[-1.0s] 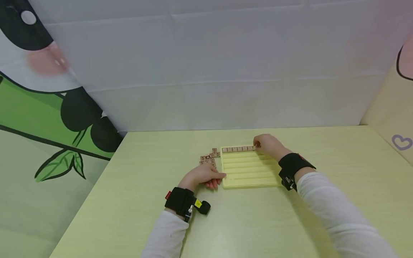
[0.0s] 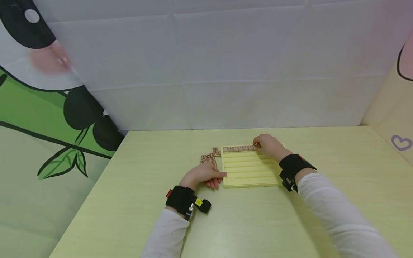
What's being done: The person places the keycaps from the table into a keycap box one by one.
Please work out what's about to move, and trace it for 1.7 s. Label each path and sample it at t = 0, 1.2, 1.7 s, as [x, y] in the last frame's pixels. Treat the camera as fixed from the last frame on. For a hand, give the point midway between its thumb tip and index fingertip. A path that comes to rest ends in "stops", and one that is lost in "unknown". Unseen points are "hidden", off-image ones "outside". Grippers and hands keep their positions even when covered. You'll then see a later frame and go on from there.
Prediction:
right hand: [248, 147] [218, 148] [211, 154]

